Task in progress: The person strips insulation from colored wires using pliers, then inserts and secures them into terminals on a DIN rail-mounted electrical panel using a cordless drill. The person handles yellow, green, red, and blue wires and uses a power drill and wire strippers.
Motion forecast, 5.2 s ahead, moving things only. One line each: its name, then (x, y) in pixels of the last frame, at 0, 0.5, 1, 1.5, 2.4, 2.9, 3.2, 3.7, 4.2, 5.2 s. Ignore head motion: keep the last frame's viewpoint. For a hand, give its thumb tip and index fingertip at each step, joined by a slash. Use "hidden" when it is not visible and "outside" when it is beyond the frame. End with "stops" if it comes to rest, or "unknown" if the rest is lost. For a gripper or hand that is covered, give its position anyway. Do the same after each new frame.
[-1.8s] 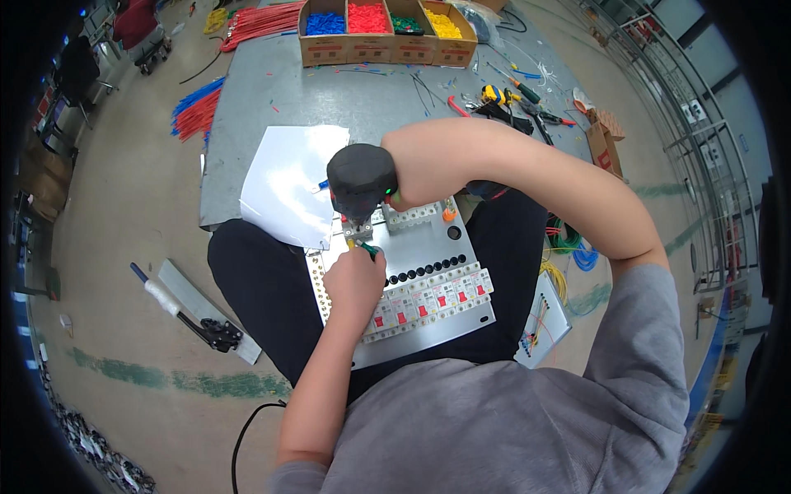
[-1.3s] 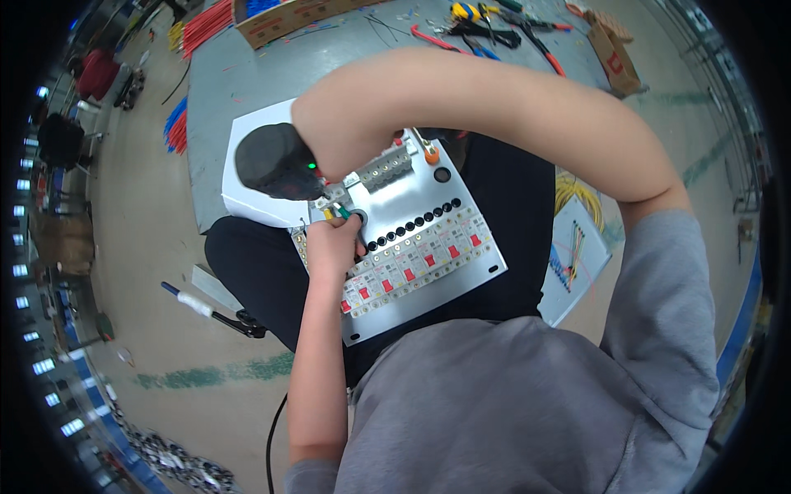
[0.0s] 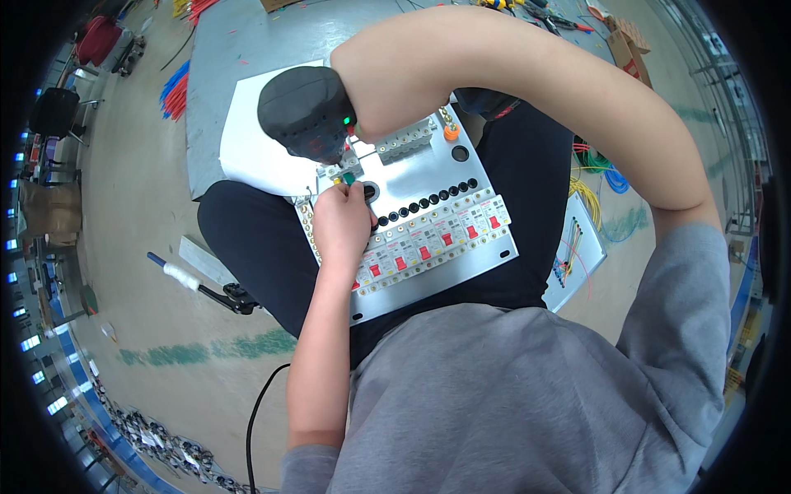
cordless drill: (309, 114) (282, 131) (268, 119) (266, 137) (241, 99) outside (625, 43) (584, 24) (574, 24) (574, 24)
red wire bundle: (459, 17) (459, 17) (459, 17) (459, 17) (459, 17) (459, 17) (459, 17) (459, 17) (459, 17) outside
left hand: (357, 184)/(365, 208) (355, 185)/(361, 202) (350, 182)/(348, 206) (364, 182)/(344, 200) (347, 200)/(353, 196) (337, 192)/(325, 187) (351, 208)/(334, 201) (348, 205)/(336, 206) (347, 196)/(338, 200) (350, 193)/(344, 197)
right hand: (380, 115)/(401, 108) (376, 116)/(395, 104) (371, 113)/(392, 101) (363, 117)/(377, 102) (378, 100)/(387, 87) outside (590, 40)/(595, 43) (563, 33)/(568, 33) (489, 41)/(495, 35) outside

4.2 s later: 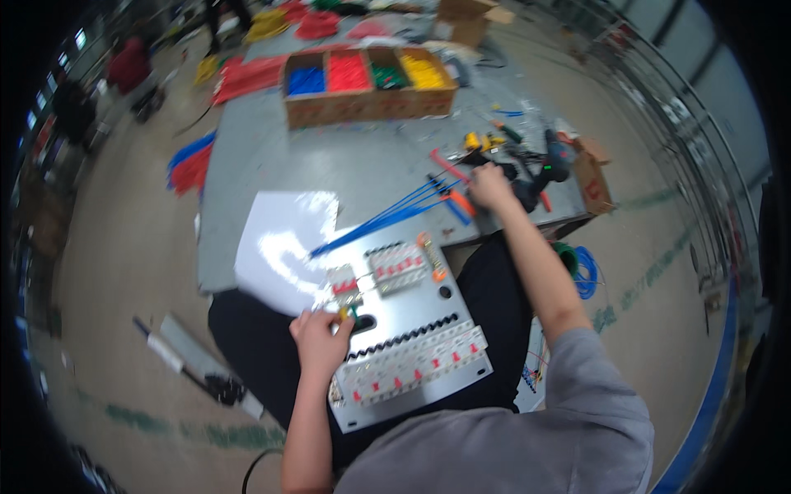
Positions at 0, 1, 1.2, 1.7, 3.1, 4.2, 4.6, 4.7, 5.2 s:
red wire bundle: (452, 169) (454, 130) (494, 130) (520, 230) (386, 301) (365, 313) stops
left hand: (348, 323)/(339, 325) (352, 321)/(345, 323) (352, 318)/(347, 324) (346, 327)/(347, 323) (365, 327)/(344, 319) (369, 328)/(329, 301) (367, 324)/(330, 266) stops
right hand: (470, 185)/(476, 178) (469, 147)/(469, 143) (504, 160)/(500, 155) (573, 209)/(552, 202) (376, 325)/(374, 319) (364, 314)/(368, 326) (374, 314)/(368, 323) (381, 316)/(376, 322) (531, 196)/(553, 185)

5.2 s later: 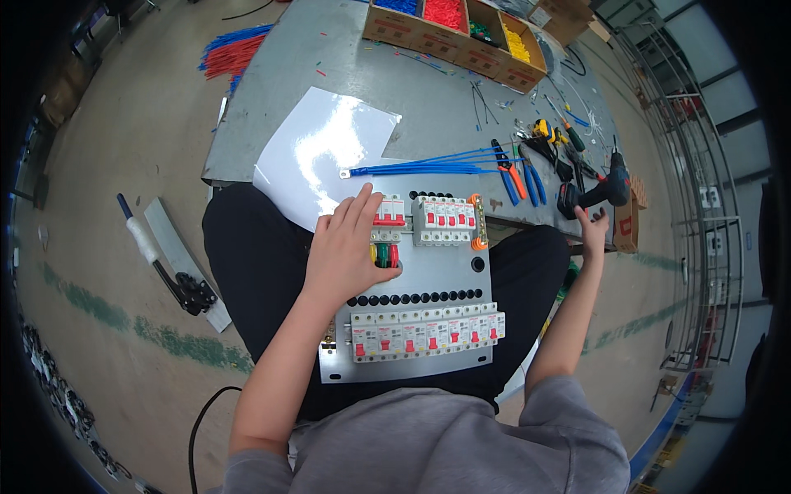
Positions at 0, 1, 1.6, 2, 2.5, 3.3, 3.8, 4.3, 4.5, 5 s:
cordless drill: (604, 190) (528, 223) (507, 206) (506, 206) (477, 208) (450, 196) (592, 174) (621, 208) (618, 216) (600, 188)
right hand: (577, 205)/(597, 205) (525, 259)/(523, 233) (498, 242)/(489, 213) (504, 243)/(494, 214) (486, 240)/(477, 211) (494, 223)/(500, 208) (586, 212)/(581, 148) (612, 190)/(616, 191) (606, 200)/(607, 204) (584, 176)/(585, 176)

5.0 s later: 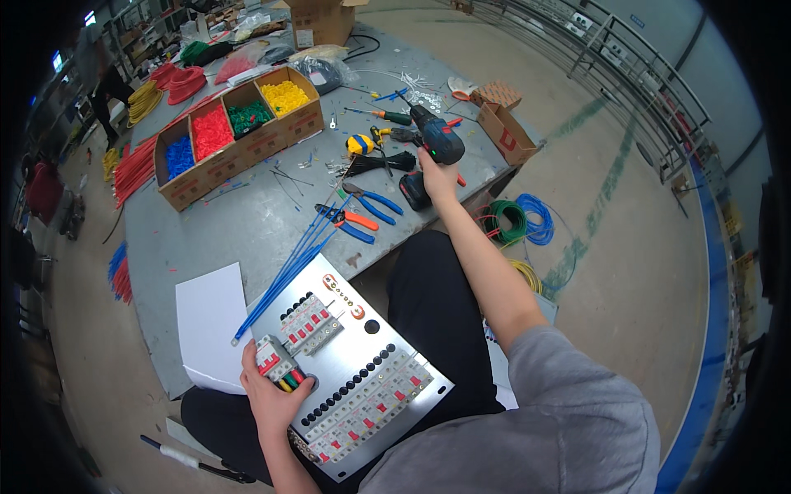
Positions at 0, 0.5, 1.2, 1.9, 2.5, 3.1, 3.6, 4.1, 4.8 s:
small metal wrench: hidden hidden hidden (345, 182) (354, 236) (369, 313) (360, 292) (357, 297) (362, 300)
right hand: (416, 150)/(420, 147) (392, 197)/(400, 190) (339, 194)/(338, 194) (343, 191)/(356, 180) (357, 252)/(373, 261) (368, 306)/(382, 313) (359, 283)/(368, 280) (358, 316)/(361, 296) (369, 310)/(365, 298)

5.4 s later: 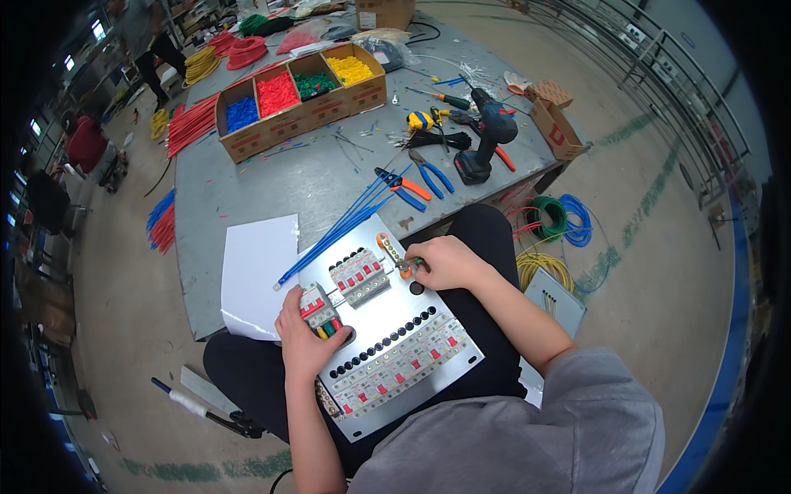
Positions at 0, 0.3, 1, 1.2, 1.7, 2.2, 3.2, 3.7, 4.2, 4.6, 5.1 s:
small metal wrench: (410, 264) (408, 266) (405, 265) (406, 267) (406, 272) (401, 273) (402, 276) (403, 276) (405, 282) stops

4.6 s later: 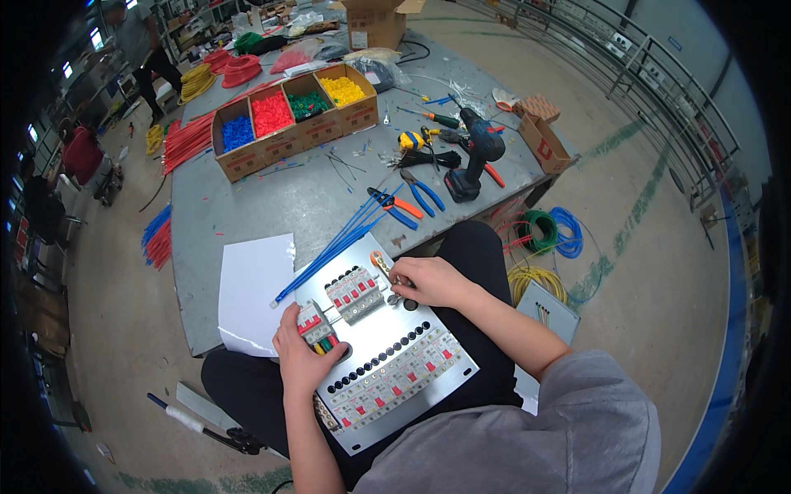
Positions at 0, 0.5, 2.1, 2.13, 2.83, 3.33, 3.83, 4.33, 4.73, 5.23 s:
blue wire bundle with ring lug: (326, 254) (326, 254) (326, 254) (326, 254) (333, 245) (322, 245) (319, 267) (347, 429) outside hidden
small metal wrench: (397, 294) (400, 298) (385, 216) (383, 217) (391, 215) (398, 214) (398, 214) (398, 214) (398, 214) hidden
left hand: (342, 349)/(295, 307) (342, 349)/(295, 306) (335, 341)/(296, 306) (325, 336)/(291, 305) (305, 285)/(299, 279) (300, 285)/(292, 277) (270, 300)/(257, 285) (347, 426)/(347, 370) outside unknown
right hand: (395, 291)/(401, 282) (405, 292)/(399, 284) (395, 204)/(396, 200) (394, 202)/(395, 198) (361, 189)/(358, 187) (329, 231)/(329, 216) (352, 266)/(351, 251) (429, 390)/(405, 370) (520, 442)/(488, 427) unknown

